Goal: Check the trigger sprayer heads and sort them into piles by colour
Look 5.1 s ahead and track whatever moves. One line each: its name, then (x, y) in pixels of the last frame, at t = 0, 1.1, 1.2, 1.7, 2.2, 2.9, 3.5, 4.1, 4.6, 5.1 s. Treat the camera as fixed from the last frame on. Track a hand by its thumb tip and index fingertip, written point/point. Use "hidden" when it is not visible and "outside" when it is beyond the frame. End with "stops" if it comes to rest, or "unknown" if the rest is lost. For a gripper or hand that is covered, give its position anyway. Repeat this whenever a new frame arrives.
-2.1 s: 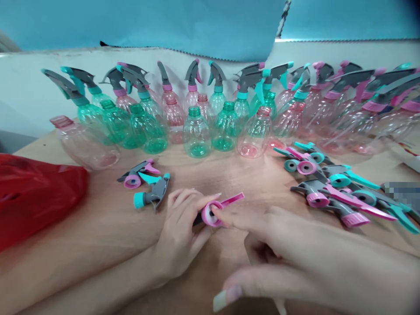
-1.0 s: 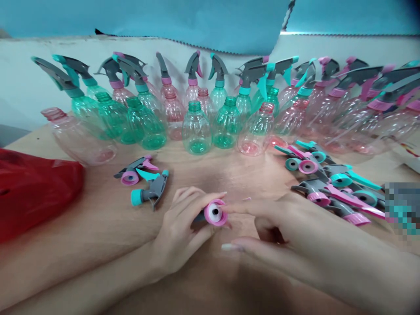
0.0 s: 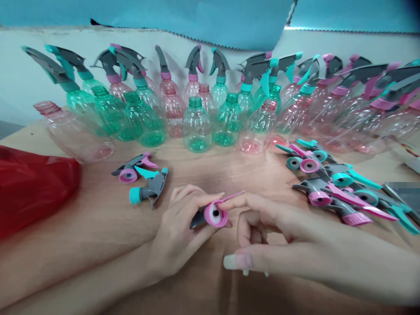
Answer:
pink and grey trigger sprayer head: (214, 214) (212, 211) (211, 211) (212, 213) (213, 214) (221, 228) (224, 225) (223, 220) (223, 214) (215, 213)
small white washer: (216, 213) (212, 210) (211, 210) (212, 213) (211, 213) (221, 228) hidden hidden hidden (221, 217)
left hand: (224, 216)/(224, 201) (221, 212)/(223, 205) (222, 213)/(223, 204) (220, 215)/(224, 203) (223, 217)/(222, 209) (230, 230)/(234, 224) (226, 221)/(232, 215) (222, 217)/(236, 202) (222, 213)/(231, 199) (227, 215)/(230, 205)
right hand: (229, 264)/(225, 244) (218, 296)/(219, 242) outside/(213, 240) (216, 313)/(208, 236) (223, 234)/(216, 226) (235, 228)/(240, 246) (237, 236)/(235, 248) (229, 227)/(230, 228) (254, 241)/(234, 239) (240, 220)/(243, 235)

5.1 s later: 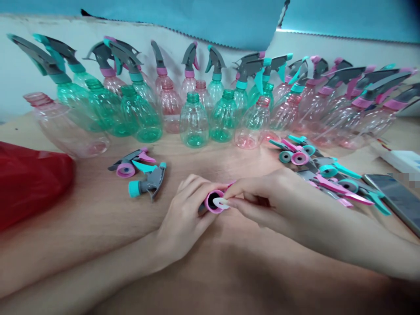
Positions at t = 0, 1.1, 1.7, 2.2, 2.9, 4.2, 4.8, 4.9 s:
pink and grey trigger sprayer head: (214, 201) (219, 205) (217, 206) (218, 205) (220, 212) (151, 200) (112, 181) (113, 183)
small white washer: (220, 203) (218, 205) (216, 204) (216, 205) hidden (149, 195) hidden hidden
left hand: (226, 203)/(228, 194) (225, 208)/(231, 197) (225, 208)/(230, 195) (224, 208)/(232, 193) (228, 212)/(234, 205) (171, 200)/(170, 178) (126, 187)/(133, 173) (128, 186)/(134, 172)
right hand: (238, 204)/(241, 218) (231, 210)/(228, 215) (227, 208)/(221, 213) (237, 206)/(222, 207) (234, 209)/(228, 224) (237, 229)/(216, 227) (220, 209)/(209, 203) (233, 209)/(221, 205)

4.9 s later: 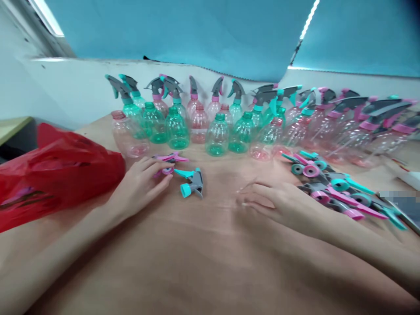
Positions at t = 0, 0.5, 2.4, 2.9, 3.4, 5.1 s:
pink and grey trigger sprayer head: (164, 171) (169, 160) stops
pink and grey trigger sprayer head: (318, 192) (325, 190) (248, 199) (255, 216) (251, 203) (250, 204)
small white washer: hidden hidden (249, 200) (254, 214) hidden (265, 174)
left hand: (170, 177)/(174, 167) (278, 199)/(283, 198) (255, 210)/(250, 196) (258, 221)/(260, 208) (251, 210)/(255, 200) (252, 208)/(253, 197)
right hand: (251, 203)/(240, 201) (323, 202)/(316, 184) (261, 200)/(273, 206) unknown

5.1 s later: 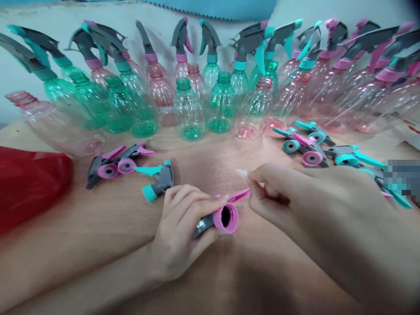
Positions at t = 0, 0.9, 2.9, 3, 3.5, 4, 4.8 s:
pink and grey trigger sprayer head: (222, 218) (220, 210) (216, 211) (214, 209) (220, 212) (186, 213) (131, 204)
small white washer: (241, 173) (224, 209) (217, 209) (216, 208) (223, 213) (184, 218) hidden
left hand: (225, 221)/(227, 205) (232, 219)/(225, 200) (226, 217)/(226, 199) (225, 215)/(225, 197) (224, 216)/(228, 203) (192, 217)/(181, 202) unknown
right hand: (265, 194)/(265, 223) (241, 199)/(254, 212) unknown

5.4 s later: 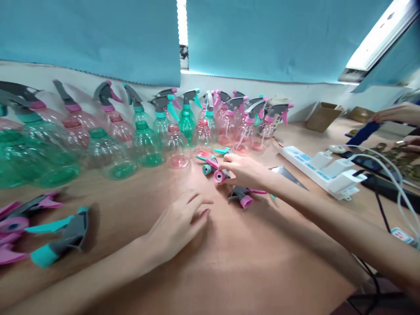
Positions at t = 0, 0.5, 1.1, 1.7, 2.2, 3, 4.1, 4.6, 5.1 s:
pink and grey trigger sprayer head: (220, 172) (165, 236) (109, 261) (111, 264) (108, 260) (109, 264) (117, 253) (121, 251) (123, 248)
small white washer: hidden (167, 239) (107, 269) (114, 273) (110, 269) hidden hidden hidden hidden
left hand: (204, 210)/(210, 206) (162, 252)/(160, 227) (123, 275)/(122, 251) (121, 274)/(122, 262) (119, 272)/(119, 257) (116, 275)/(117, 268) (118, 264)/(118, 266) (122, 265)/(128, 250) (128, 258)/(132, 240)
right hand: (222, 180)/(219, 172) (171, 254)/(166, 237) (127, 253)/(121, 263) (123, 263)/(127, 271) (117, 268)/(126, 267) (119, 285)/(122, 273) (129, 273)/(119, 268) (138, 260)/(139, 265) (152, 253)/(143, 256)

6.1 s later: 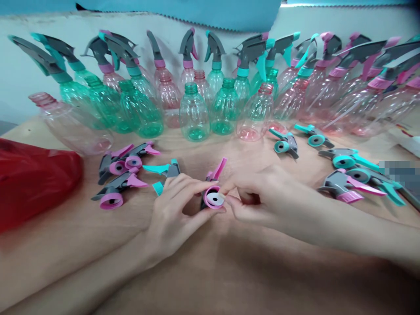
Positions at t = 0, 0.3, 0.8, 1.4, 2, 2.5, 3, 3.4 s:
pink and grey trigger sprayer head: (212, 195) (213, 196) (214, 199) (214, 200) (212, 199) (217, 204) (212, 199) (204, 208)
small white washer: (215, 199) (216, 198) (216, 201) (214, 202) (211, 202) (221, 207) (213, 203) (205, 210)
left hand: (219, 205)/(218, 187) (222, 208)/(220, 189) (224, 210)/(221, 193) (225, 212)/(223, 194) (222, 210)/(220, 193) (228, 214)/(224, 196) (222, 213)/(218, 195) (206, 217)/(210, 202)
right hand: (236, 203)/(241, 211) (233, 199)/(253, 208) (232, 199)/(240, 208) (232, 202)/(230, 210) (224, 207)/(215, 203) (239, 212)/(238, 221) (236, 215)/(229, 212) (232, 230)/(214, 223)

